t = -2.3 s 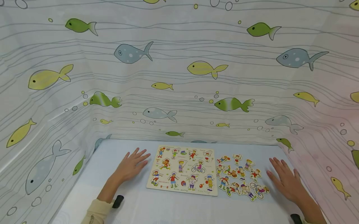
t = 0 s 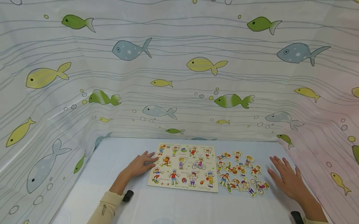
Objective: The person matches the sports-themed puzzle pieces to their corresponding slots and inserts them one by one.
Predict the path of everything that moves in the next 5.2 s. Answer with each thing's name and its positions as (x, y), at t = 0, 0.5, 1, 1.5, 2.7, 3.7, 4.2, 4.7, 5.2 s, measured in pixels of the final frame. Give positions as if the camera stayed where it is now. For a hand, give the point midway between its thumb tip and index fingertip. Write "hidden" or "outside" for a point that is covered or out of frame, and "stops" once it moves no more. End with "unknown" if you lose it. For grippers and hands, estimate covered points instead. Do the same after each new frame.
right hand: (267, 165) (265, 165) (265, 165) (266, 164) (253, 159) (243, 158) (239, 157) (236, 157) (229, 159)

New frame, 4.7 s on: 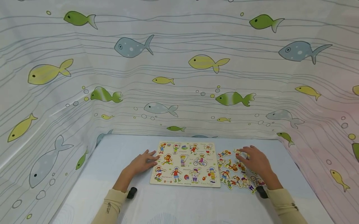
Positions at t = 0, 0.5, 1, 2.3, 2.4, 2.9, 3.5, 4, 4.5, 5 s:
basketball player puzzle piece: (224, 153) (224, 153) (224, 153) (224, 153) (224, 153) (223, 153) (224, 153) (220, 151) (214, 151) (208, 150)
right hand: (236, 155) (230, 156) (225, 157) (222, 155) (221, 155) (222, 155) (222, 154) (218, 152) (212, 151) (204, 151)

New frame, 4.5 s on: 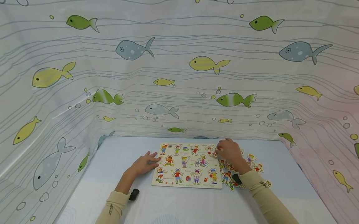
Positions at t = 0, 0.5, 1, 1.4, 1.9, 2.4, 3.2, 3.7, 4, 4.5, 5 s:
basketball player puzzle piece: (215, 152) (209, 151) (200, 151) (195, 150) (187, 151) (180, 151) (172, 150) (166, 149) stops
right hand: (214, 152) (206, 152) (197, 151) (191, 150) (184, 150) (177, 151) (168, 151) (163, 150) (161, 151) stops

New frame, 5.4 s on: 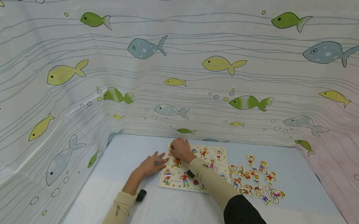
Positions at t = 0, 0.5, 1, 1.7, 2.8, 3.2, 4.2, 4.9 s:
right hand: (167, 151) (167, 150) (167, 150) (173, 146) (175, 151) (178, 152) (193, 152) (202, 153)

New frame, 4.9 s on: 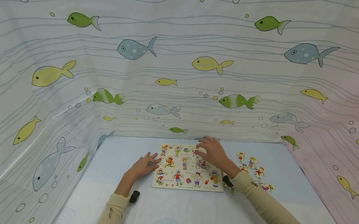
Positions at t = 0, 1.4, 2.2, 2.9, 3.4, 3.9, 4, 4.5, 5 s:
right hand: (193, 152) (216, 152) (225, 154) (232, 155) (235, 156) stops

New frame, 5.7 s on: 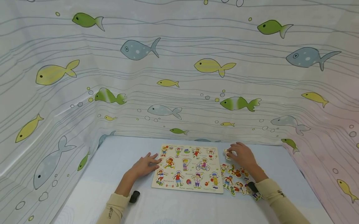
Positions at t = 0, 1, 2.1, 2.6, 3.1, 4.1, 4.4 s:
small red-clothed athlete puzzle piece: (229, 154) (217, 153) (212, 154) stops
right hand: (225, 154) (212, 154) (207, 154) (207, 155) (209, 153) (221, 154) (225, 155)

